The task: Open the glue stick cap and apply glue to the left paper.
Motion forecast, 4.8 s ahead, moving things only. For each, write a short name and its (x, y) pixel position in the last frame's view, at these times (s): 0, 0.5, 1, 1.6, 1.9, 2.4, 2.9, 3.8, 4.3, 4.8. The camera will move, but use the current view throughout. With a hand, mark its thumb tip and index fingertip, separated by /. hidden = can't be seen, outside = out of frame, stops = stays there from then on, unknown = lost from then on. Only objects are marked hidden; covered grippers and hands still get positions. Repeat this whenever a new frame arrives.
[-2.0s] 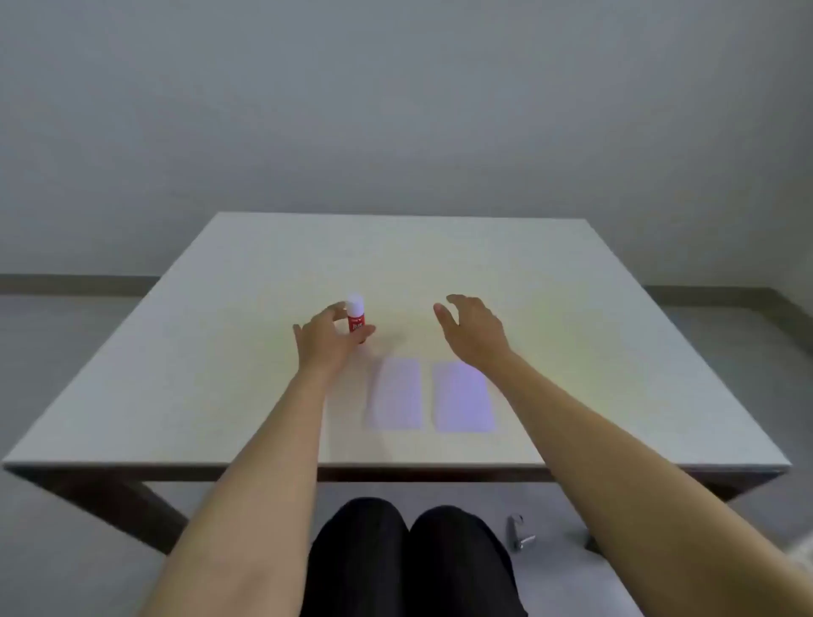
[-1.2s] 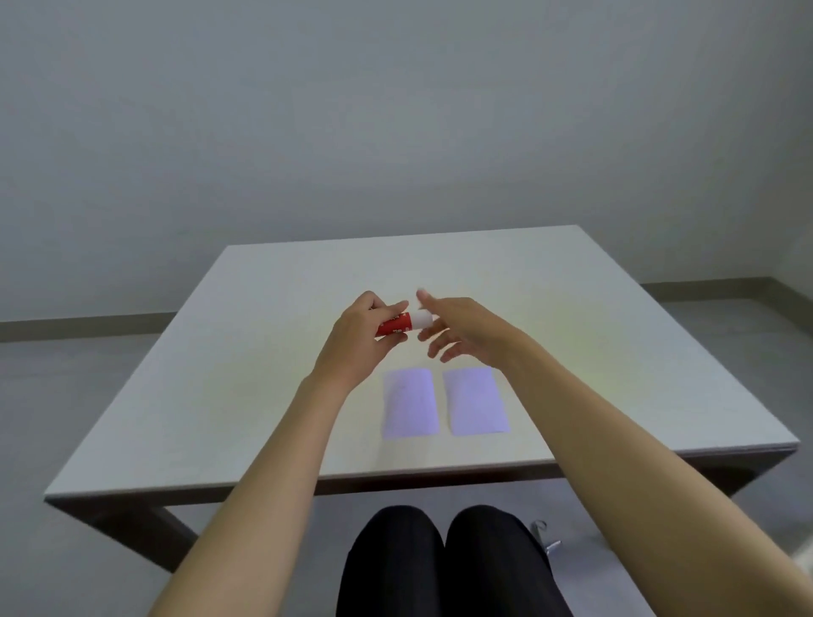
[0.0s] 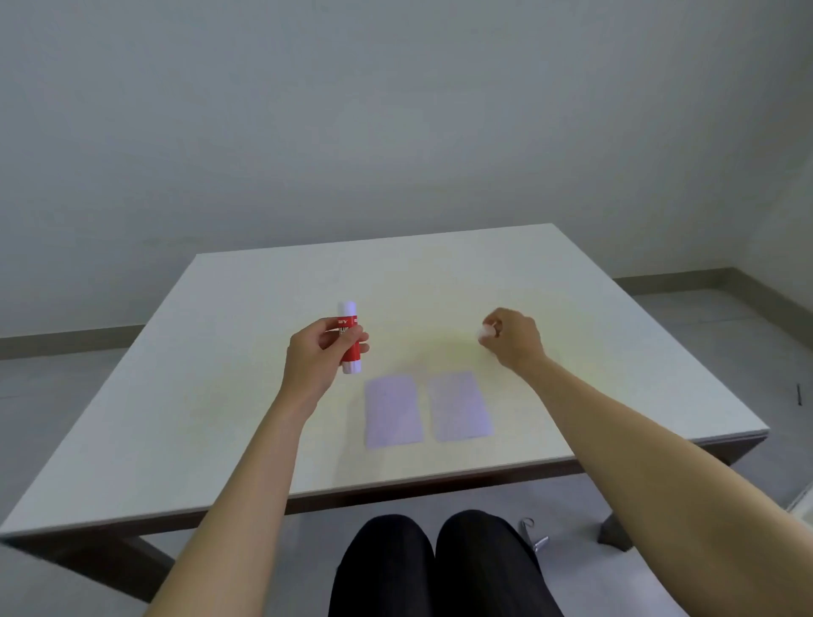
red glue stick: (349, 338) (341, 339) (368, 302) (371, 314) (378, 321) (372, 316) (376, 319) (440, 348) (397, 382) (407, 378)
left hand: (355, 327)/(358, 327) (351, 332)/(344, 327) (370, 295)/(366, 290) (373, 303)/(370, 299) (379, 312)/(377, 306) (372, 310)/(371, 303) (375, 315)/(378, 308) (378, 419)/(367, 364) (389, 436)/(376, 369) (388, 437)/(376, 370)
right hand: (487, 333)/(484, 328) (495, 355)/(483, 322) (390, 319)/(391, 310) (395, 313)/(386, 322) (400, 310)/(391, 351) (396, 315)/(387, 326) (398, 309)/(396, 338) (445, 339)/(444, 342) (393, 382)/(392, 375) (399, 380)/(397, 374)

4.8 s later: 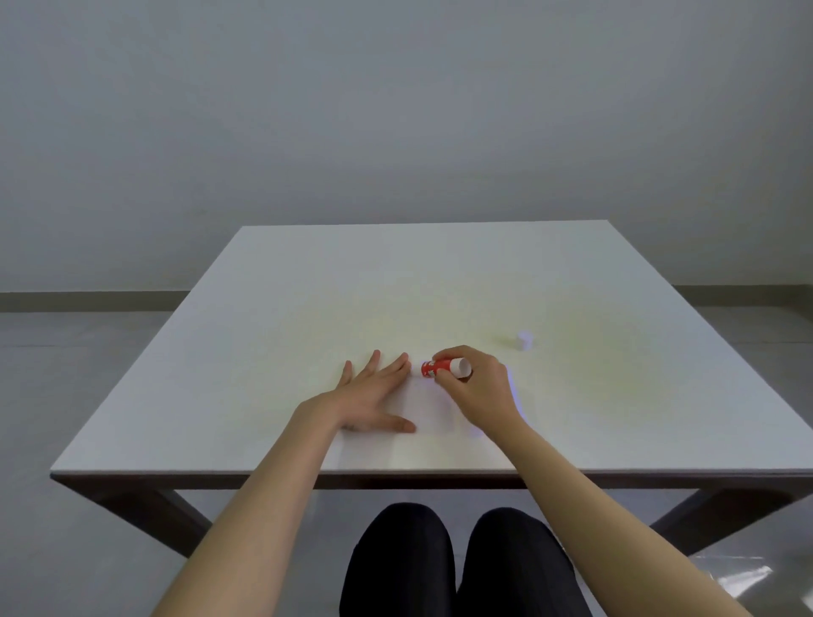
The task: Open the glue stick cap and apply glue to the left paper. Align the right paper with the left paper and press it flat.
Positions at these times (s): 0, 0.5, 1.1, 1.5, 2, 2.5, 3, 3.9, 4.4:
red glue stick: (442, 368) (450, 378) (471, 376) (477, 390) (467, 378) (452, 370) (471, 377) (357, 342) (360, 345)
left hand: (417, 425)/(409, 356) (417, 425)/(408, 356) (417, 425)/(406, 356) (417, 426)/(407, 357) (417, 427)/(406, 356) (417, 427)/(407, 357) (416, 412)/(401, 348) (361, 337)/(356, 348) (365, 345)/(356, 343)
right hand: (434, 369)/(432, 362) (448, 381)/(441, 374) (470, 379)/(461, 370) (477, 392)/(468, 386) (470, 380)/(462, 375) (450, 373)/(444, 367) (478, 373)/(470, 371) (385, 471)/(408, 435) (440, 434)/(430, 440)

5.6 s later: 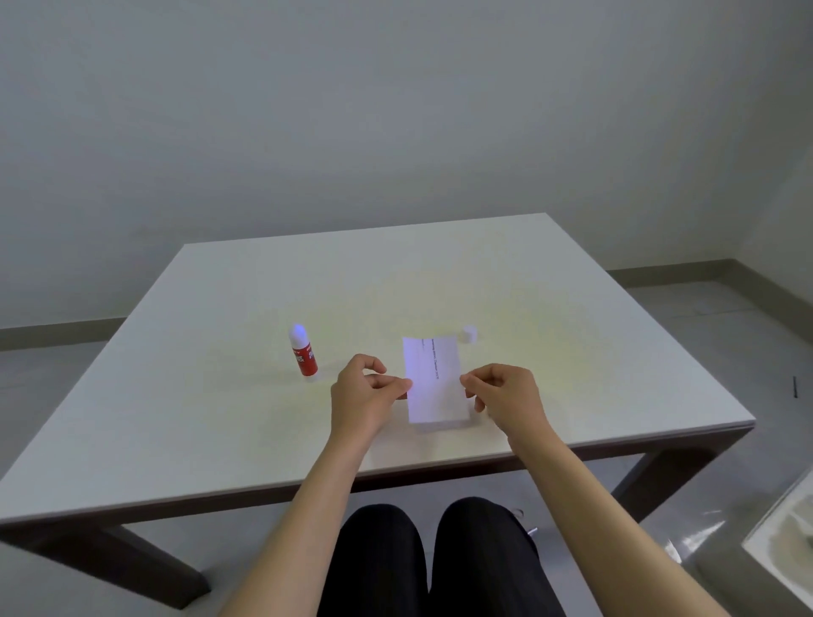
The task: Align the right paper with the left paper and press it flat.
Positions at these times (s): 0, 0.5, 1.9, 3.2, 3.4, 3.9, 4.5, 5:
small pale purple paper: (434, 379) (441, 389) (442, 394) (396, 403) stops
left hand: (408, 380)/(385, 373) (414, 394)/(392, 386) (429, 413)/(422, 365) (392, 424)/(385, 370) (392, 424)/(385, 369) stops
right hand: (465, 378)/(464, 389) (470, 388)/(468, 396) (476, 386)/(465, 381) (394, 414)/(395, 375) (393, 410)/(395, 367) (396, 422)/(396, 377) (401, 452)/(393, 402) (414, 437)/(404, 393)

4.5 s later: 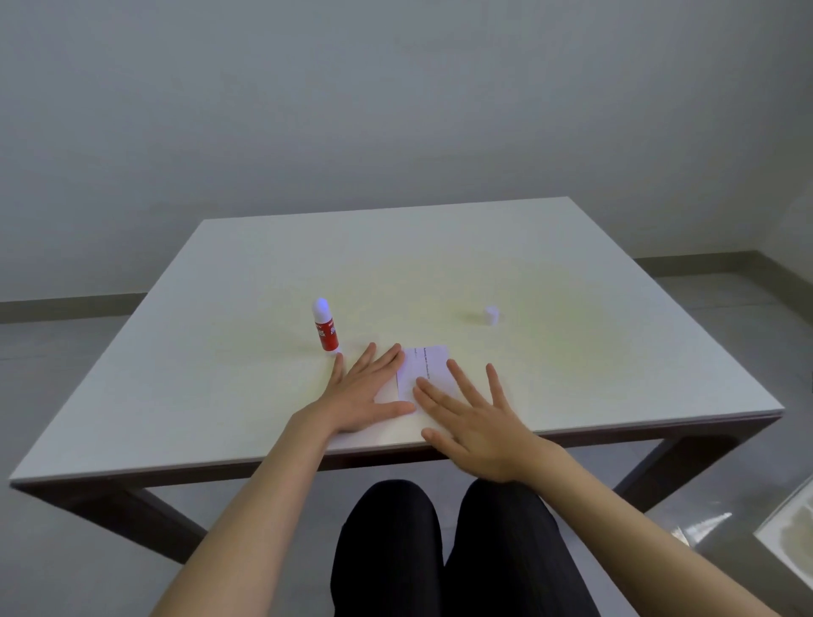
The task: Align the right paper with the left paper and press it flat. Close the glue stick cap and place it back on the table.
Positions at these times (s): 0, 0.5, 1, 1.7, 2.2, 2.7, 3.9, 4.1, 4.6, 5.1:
red glue stick: (327, 329) (327, 329) (327, 329) (327, 329) (327, 329) (327, 329) (404, 318) stops
left hand: (413, 402)/(401, 346) (412, 402)/(401, 345) (415, 405)/(402, 347) (414, 406)/(402, 347) (413, 406)/(401, 347) (348, 332)/(338, 313) (419, 315)/(416, 306) (414, 310)/(412, 302) (417, 304)/(406, 304) (414, 308)/(406, 306)
right hand: (425, 428)/(416, 380) (438, 414)/(427, 372) (419, 394)/(411, 358) (407, 409)/(401, 366) (411, 411)/(408, 365) (433, 381)/(429, 338) (394, 350)/(416, 345) (398, 349)/(388, 341) (397, 338)/(414, 332) (419, 342)/(424, 335)

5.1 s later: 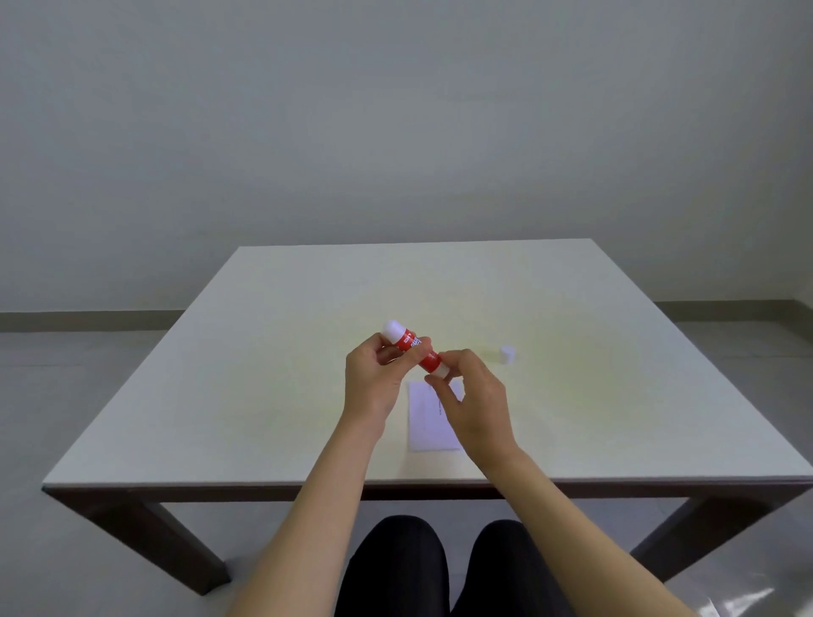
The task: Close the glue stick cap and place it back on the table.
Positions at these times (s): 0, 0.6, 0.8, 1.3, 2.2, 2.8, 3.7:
red glue stick: (418, 350) (420, 353) (403, 362) (397, 380) (403, 388) (397, 392) (370, 353)
white glue stick cap: (507, 354) (507, 354) (507, 354) (466, 364) (429, 383) (415, 384) (366, 333)
left hand: (429, 345)/(421, 343) (428, 345)/(420, 344) (417, 355)/(413, 358) (410, 383)/(409, 365) (423, 391)/(417, 373) (417, 398)/(402, 385) (384, 354)/(359, 349)
right hand: (432, 378)/(437, 371) (430, 385)/(440, 376) (427, 387)/(457, 333) (471, 366)/(466, 348) (429, 364)/(440, 393) (412, 369)/(426, 378) (455, 384)/(457, 402)

